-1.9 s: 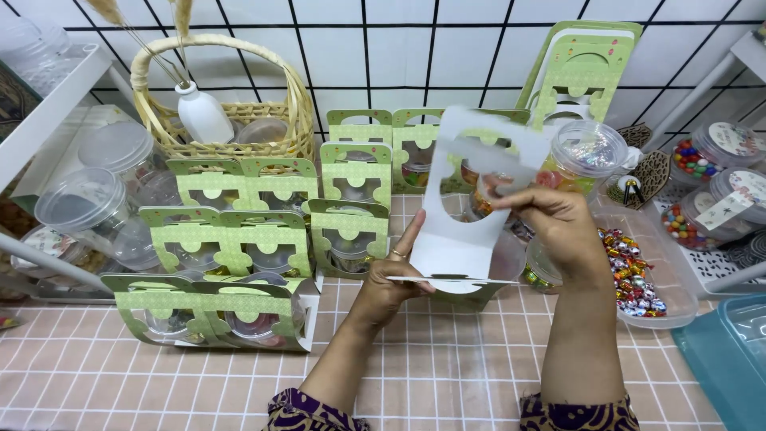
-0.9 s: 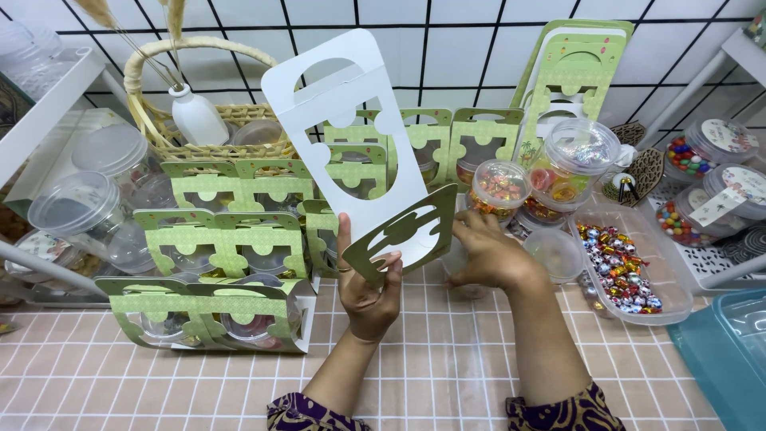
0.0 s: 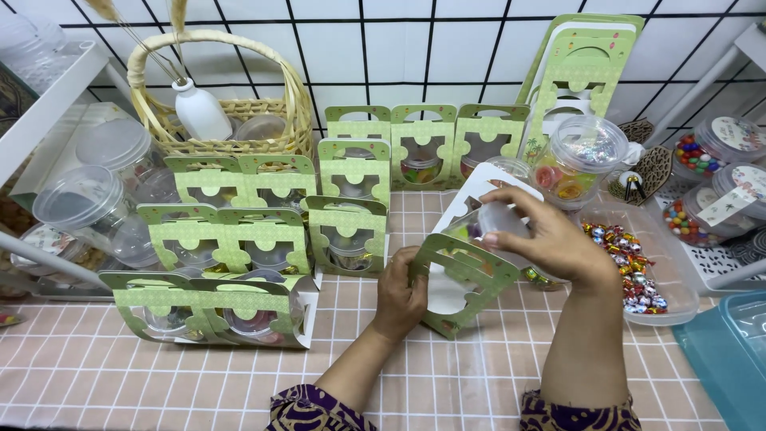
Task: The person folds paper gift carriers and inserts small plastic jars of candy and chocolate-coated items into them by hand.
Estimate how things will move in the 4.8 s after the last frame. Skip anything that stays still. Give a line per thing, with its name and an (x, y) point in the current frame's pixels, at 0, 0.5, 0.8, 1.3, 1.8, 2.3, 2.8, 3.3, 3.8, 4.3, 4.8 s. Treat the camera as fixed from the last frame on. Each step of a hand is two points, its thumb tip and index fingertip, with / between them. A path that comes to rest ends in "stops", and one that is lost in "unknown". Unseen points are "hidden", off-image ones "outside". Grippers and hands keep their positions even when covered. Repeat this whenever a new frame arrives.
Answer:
green paper gift carrier: (461, 263) (455, 266) (449, 278) (437, 311) (438, 314) (445, 315) (445, 311) (430, 313) (431, 313) (438, 314) (444, 317)
small candy jar with frosted lid: (500, 227) (443, 256) (439, 253) (446, 250) (453, 254) (443, 277) (443, 271) (436, 267) (429, 260) (428, 261) (433, 265)
left hand: (421, 264)/(425, 259) (428, 276)/(411, 261) (413, 288)/(432, 302) (427, 306)/(427, 277) (421, 294)/(420, 272) (409, 279)/(424, 235) (449, 283)/(438, 234) (458, 283)/(442, 250) (455, 271)/(442, 249) stops
right hand: (487, 247)/(485, 208) (423, 293)/(418, 246) (438, 280)/(425, 234) (440, 276)/(427, 228) (452, 276)/(438, 230) (444, 296)/(428, 250) (433, 265)/(440, 235) (444, 253)/(450, 229) (439, 256)/(454, 214) (445, 248)/(455, 206) (444, 227)/(439, 216)

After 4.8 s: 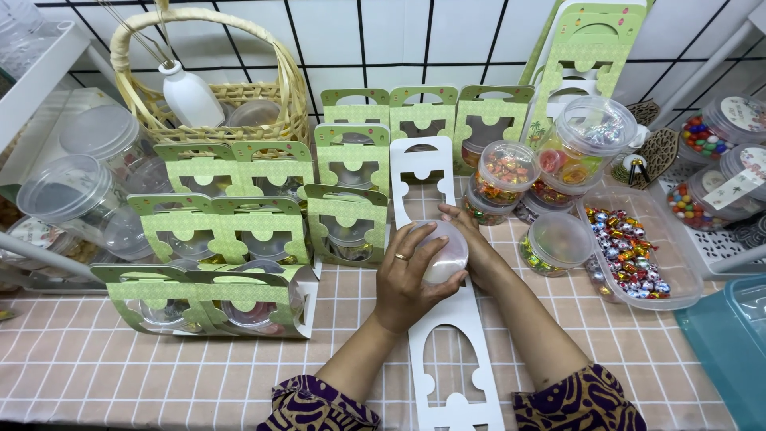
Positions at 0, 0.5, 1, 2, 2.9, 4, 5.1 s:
green paper gift carrier: (445, 306) (442, 299) (445, 306) (449, 305) (445, 299) (455, 287) (440, 271)
small candy jar with frosted lid: (437, 256) (436, 251) (445, 265) (453, 271) (442, 256) (442, 251) (433, 232)
left hand: (461, 266)/(446, 238) (460, 269)/(433, 230) (406, 235)/(411, 211) (412, 251)/(425, 228) (433, 257)/(447, 237) (450, 277)/(450, 239) (432, 254)/(425, 221)
right hand: (446, 215)/(440, 203) (461, 212)/(454, 218) (448, 285)/(427, 233) (454, 303)/(432, 254) (457, 208)/(448, 201) (463, 259)/(460, 245) (460, 289)/(457, 289)

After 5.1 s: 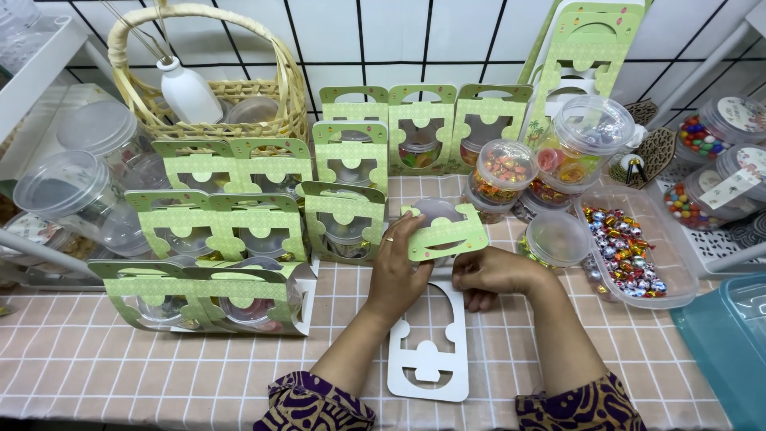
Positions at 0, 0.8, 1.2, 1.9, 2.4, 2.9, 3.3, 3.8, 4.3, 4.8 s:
green paper gift carrier: (438, 269) (440, 232) (442, 230) (439, 226) (449, 231) (442, 230) (440, 232) (444, 236) (463, 238) (437, 239)
small candy jar with frosted lid: (431, 230) (436, 239) (439, 238) (446, 238) (447, 250) (444, 264) (442, 268) (443, 265) (458, 249) (435, 261)
left hand: (430, 252)/(423, 219) (408, 253)/(431, 218) (437, 256)/(411, 220) (439, 264)/(430, 224) (431, 248)/(425, 213) (428, 251)/(450, 230) (429, 252)/(440, 228) (425, 248)/(437, 232) (432, 252)/(406, 206) (431, 249)/(437, 224)
right hand: (457, 287)/(454, 287) (460, 233)/(505, 187) (464, 221)/(471, 212) (424, 267)/(428, 240) (483, 240)/(499, 208) (480, 249)/(459, 222) (460, 245)/(448, 228) (467, 232)/(482, 216) (504, 208)/(501, 208) (443, 256)/(455, 228)

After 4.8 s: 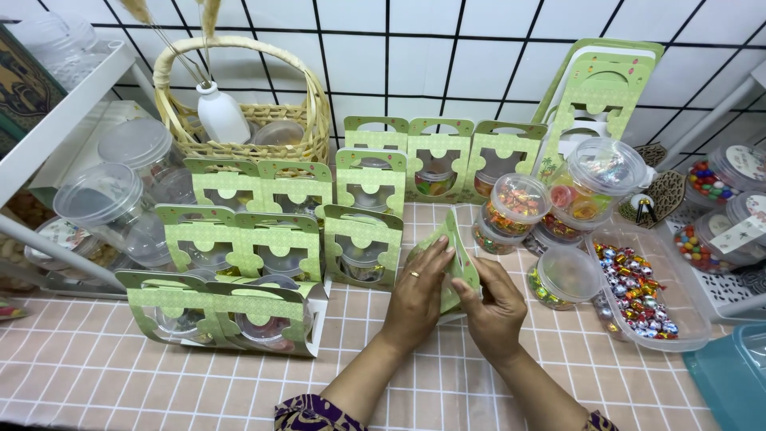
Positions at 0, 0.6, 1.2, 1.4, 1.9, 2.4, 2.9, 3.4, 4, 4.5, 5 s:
green paper gift carrier: (450, 266) (454, 270) (450, 268) (451, 269) (451, 267) (450, 268) (450, 270) (449, 270) (463, 293) (461, 306) (458, 302)
small candy jar with frosted lid: (448, 287) (449, 296) (449, 301) (449, 302) (448, 301) (448, 302) (448, 302) (448, 302) (459, 302) (458, 313) (454, 309)
left hand: (443, 275)/(451, 251) (433, 272)/(445, 254) (439, 275)/(457, 261) (436, 273)/(456, 261) (436, 273)/(445, 261) (440, 276)/(450, 263) (444, 276)/(455, 267) (445, 273)/(456, 264) (441, 273)/(434, 244) (455, 279)/(449, 276) (447, 278)/(443, 281)
right hand: (456, 283)/(468, 256) (474, 271)/(475, 252) (475, 270)/(471, 258) (478, 268)/(475, 256) (481, 266)/(477, 258) (471, 273)/(468, 263) (469, 272)/(464, 269) (466, 296)/(460, 270) (502, 257)/(487, 254) (460, 285)/(464, 281) (466, 277)/(470, 262)

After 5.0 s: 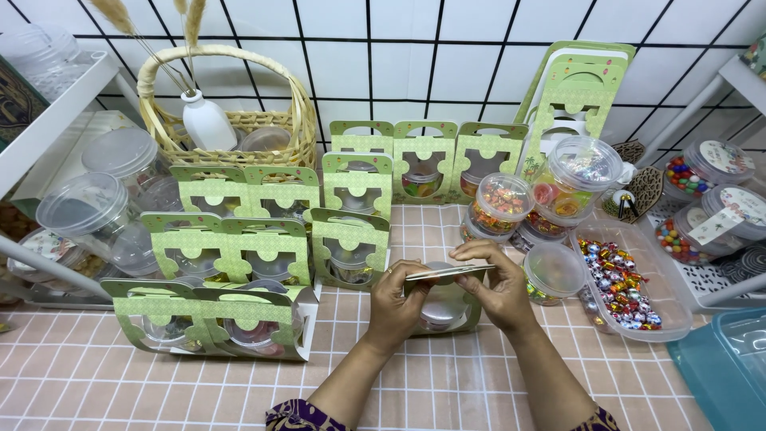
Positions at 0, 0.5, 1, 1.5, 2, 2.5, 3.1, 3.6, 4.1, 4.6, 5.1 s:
green paper gift carrier: (444, 299) (440, 269) (427, 207) stops
small candy jar with frosted lid: (442, 308) (440, 279) (426, 216) stops
left hand: (434, 277)/(431, 280) (414, 292)/(396, 280) (448, 291)/(440, 256) (437, 293)/(441, 287) (400, 280)/(414, 273) (383, 262)/(383, 243) (380, 258)/(381, 240) (379, 258)/(382, 241) (398, 274)/(405, 259) (418, 285)/(429, 270) (436, 291)/(446, 283)
right hand: (453, 275)/(456, 261) (462, 231)/(460, 227) (447, 178)/(443, 175) (427, 248)/(425, 251) (387, 294)/(382, 278) (387, 282)/(388, 279) (420, 257)/(420, 253) (416, 258)/(411, 243) (482, 232)/(500, 204) (477, 234)/(490, 202) (553, 189)/(605, 180)

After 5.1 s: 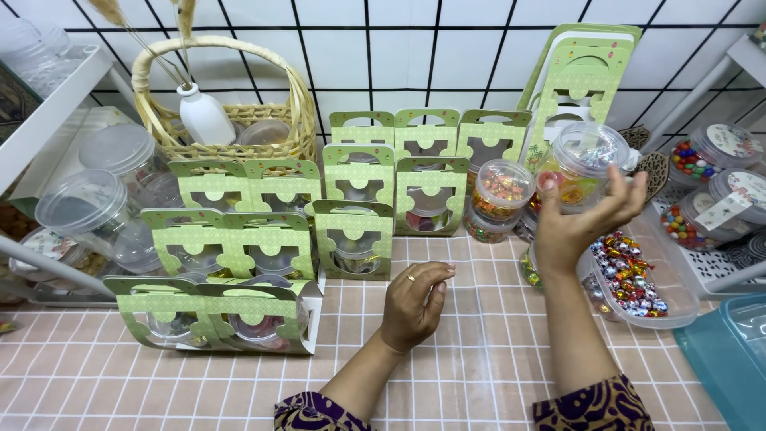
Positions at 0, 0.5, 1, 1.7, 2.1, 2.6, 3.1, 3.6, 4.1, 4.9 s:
clear jar of colorful swirl candy: (580, 165) (583, 169) (442, 251) (435, 260) stops
small jar of orange wrapped candy: (502, 192) (502, 192) (502, 192) (503, 192) (499, 198) (595, 175) (553, 181) (500, 197) stops
left hand: (440, 283)/(450, 275) (437, 278)/(446, 269) (447, 289)/(445, 262) (452, 282)/(455, 256) (452, 283)/(455, 258) (451, 283)/(454, 257) (451, 283)/(455, 258) (453, 285)/(457, 264) stops
right hand: (557, 178)/(610, 167) (554, 177)/(626, 160) (447, 295)/(455, 232) (500, 203)/(522, 180) (477, 212)/(506, 197) (564, 179)/(599, 167) (534, 186)/(564, 168) (483, 206)/(506, 198) (581, 158)/(607, 148) (591, 151)/(600, 148)

